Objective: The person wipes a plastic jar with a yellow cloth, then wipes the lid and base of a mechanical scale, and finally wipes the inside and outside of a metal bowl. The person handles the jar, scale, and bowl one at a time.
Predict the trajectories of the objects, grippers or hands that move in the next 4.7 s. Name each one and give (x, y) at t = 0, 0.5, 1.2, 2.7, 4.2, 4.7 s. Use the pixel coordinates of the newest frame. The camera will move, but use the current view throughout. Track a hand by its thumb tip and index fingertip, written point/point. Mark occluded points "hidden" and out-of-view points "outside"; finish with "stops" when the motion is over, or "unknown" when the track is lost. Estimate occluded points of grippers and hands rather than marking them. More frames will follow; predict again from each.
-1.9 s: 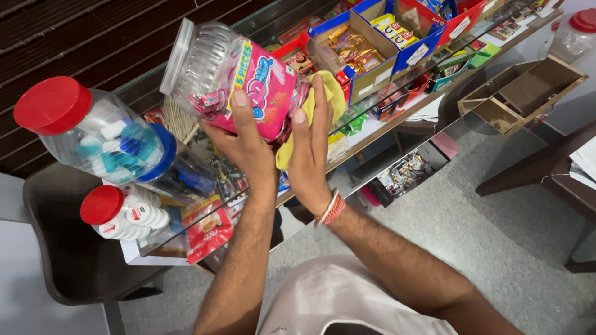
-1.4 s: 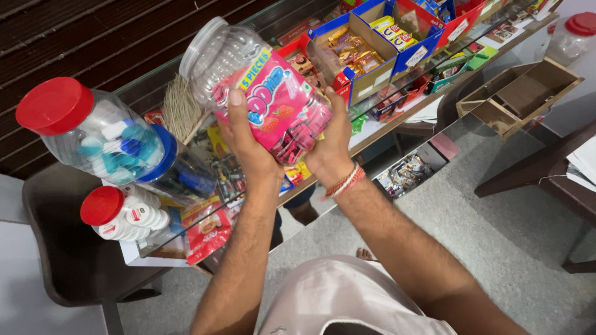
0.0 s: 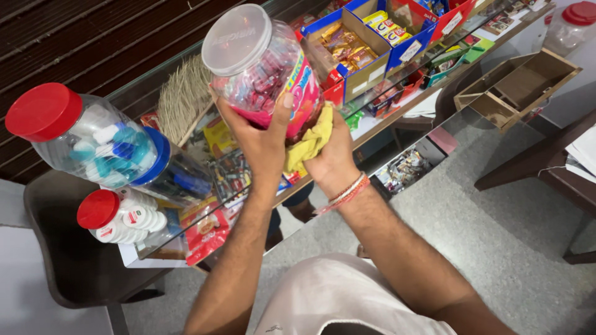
clear plastic candy jar with pink label: (264, 74) (257, 73) (264, 76) (268, 75) (246, 72) (250, 68)
yellow cloth: (311, 140) (300, 147) (302, 151) (326, 116) (292, 152) (297, 147)
left hand: (290, 100)/(238, 82) (274, 97)/(222, 74) (294, 110)/(226, 82) (291, 102)/(241, 79) (253, 96)/(207, 72) (285, 108)/(209, 87)
right hand: (325, 102)/(305, 94) (307, 104)/(285, 96) (314, 110)/(292, 101) (351, 92)/(326, 74) (309, 90)/(277, 83) (317, 110)/(296, 105)

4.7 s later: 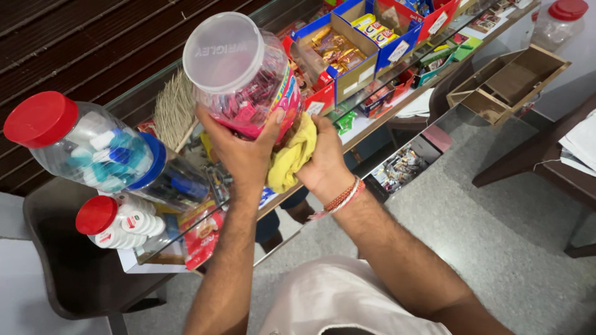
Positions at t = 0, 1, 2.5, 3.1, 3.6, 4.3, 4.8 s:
clear plastic candy jar with pink label: (245, 80) (252, 95) (249, 81) (250, 89) (245, 89) (258, 104) (257, 143)
yellow cloth: (293, 154) (305, 157) (303, 151) (313, 141) (295, 159) (296, 160) (312, 137)
left hand: (279, 116)/(206, 99) (240, 105)/(228, 89) (291, 118)/(210, 99) (261, 103)/(227, 84) (257, 112)/(213, 92) (289, 135)/(223, 100) (276, 170)/(232, 129)
right hand: (311, 117)/(290, 113) (314, 98)/(289, 91) (312, 105)/(292, 104) (313, 88)/(295, 91) (300, 100)/(274, 96) (305, 121)/(291, 122) (281, 113)/(274, 79)

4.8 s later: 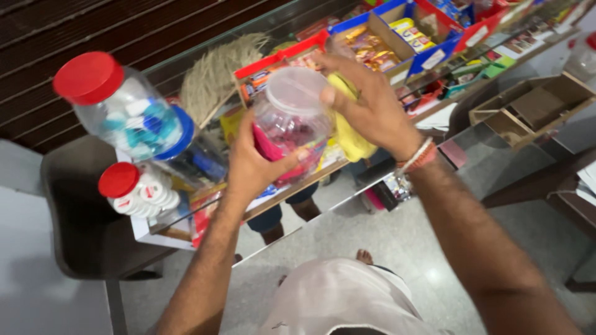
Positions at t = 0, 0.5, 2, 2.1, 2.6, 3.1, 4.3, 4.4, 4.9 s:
clear plastic candy jar with pink label: (292, 124) (275, 172) (120, 73) (137, 86) (149, 99) (140, 113) (147, 203) hidden hidden
yellow cloth: (349, 126) (337, 167) (231, 178) (235, 184) (235, 182) (228, 185) (442, 209) (512, 225) outside
left hand: (305, 153)/(267, 105) (288, 197)/(263, 146) (146, 72)/(105, 26) (159, 85)/(125, 46) (175, 104)/(145, 64) (166, 117)/(135, 80) (443, 211)/(432, 162) (492, 217)/(496, 179) outside
right hand: (323, 97)/(320, 61) (294, 177)/(287, 121) (195, 158)/(186, 118) (200, 171)/(194, 125) (196, 178)/(194, 129) (190, 179)/(183, 135) (481, 198)/(478, 151) (544, 253)/(586, 192) outside

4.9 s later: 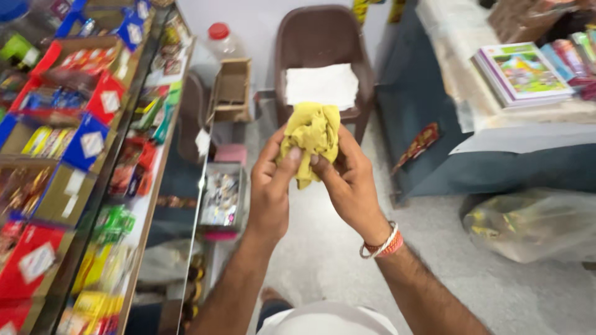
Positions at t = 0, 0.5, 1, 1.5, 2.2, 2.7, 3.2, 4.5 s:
yellow cloth: (311, 140) (409, 106) (430, 65) (453, 28) (478, 12) outside outside outside
small hexagonal iron weight: hidden hidden hidden outside outside outside outside (474, 29)
left hand: (295, 151)/(298, 125) (397, 120)/(392, 83) (423, 80)/(425, 51) (447, 35)/(449, 20) (470, 14)/(478, 8) outside outside (466, 38)/(482, 28)
right hand: (313, 158)/(319, 121) (406, 120)/(421, 96) (426, 82)/(444, 62) (448, 39)/(461, 24) (472, 22)/(486, 11) outside outside outside

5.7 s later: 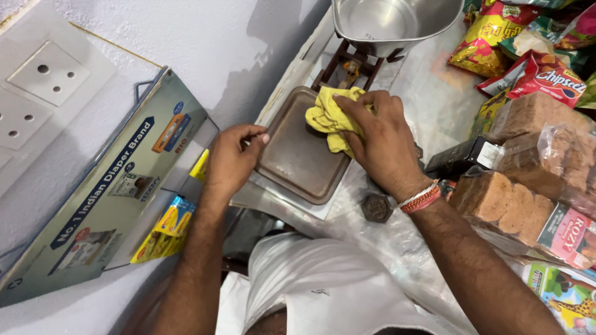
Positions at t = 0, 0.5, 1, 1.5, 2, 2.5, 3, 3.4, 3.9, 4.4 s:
yellow cloth: (335, 116) (312, 139) (297, 122) (310, 146) (311, 148) (285, 159) (292, 97) (293, 142) (301, 105) (306, 153)
left hand: (266, 137)/(263, 129) (268, 142)/(269, 135) (297, 124)/(286, 85) (299, 115)/(290, 69) (304, 117)/(285, 74) (269, 99)/(262, 75) (286, 116)/(262, 80) (280, 111)/(261, 77) (291, 112)/(269, 85) (288, 114)/(273, 90)
right hand: (344, 137)/(338, 98) (312, 165)/(311, 138) (295, 137)/(297, 121) (315, 167)/(311, 142) (319, 167)/(312, 145) (298, 181)/(282, 163) (304, 112)/(291, 95) (289, 163)/(279, 155) (308, 121)/(293, 104) (319, 171)/(303, 154)

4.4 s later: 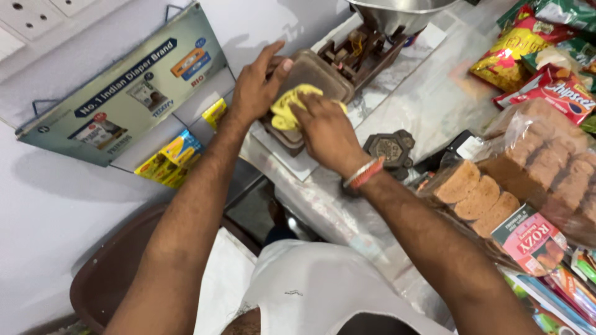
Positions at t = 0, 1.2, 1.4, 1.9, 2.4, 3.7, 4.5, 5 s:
yellow cloth: (298, 105) (292, 63) (287, 107) (349, 114) (338, 124) (335, 130) (375, 68) (376, 66)
left hand: (289, 65)/(282, 44) (279, 56)/(268, 31) (278, 53)/(277, 46) (291, 67)/(291, 49) (289, 60)/(292, 43) (290, 60)/(294, 44) (291, 63)/(294, 46) (291, 66)/(295, 51)
right hand: (306, 125)/(295, 106) (291, 86)/(280, 68) (294, 129)/(279, 108) (357, 126)/(357, 106) (316, 152)/(309, 137) (340, 125)/(346, 110) (379, 75)/(381, 59) (378, 86)/(379, 58)

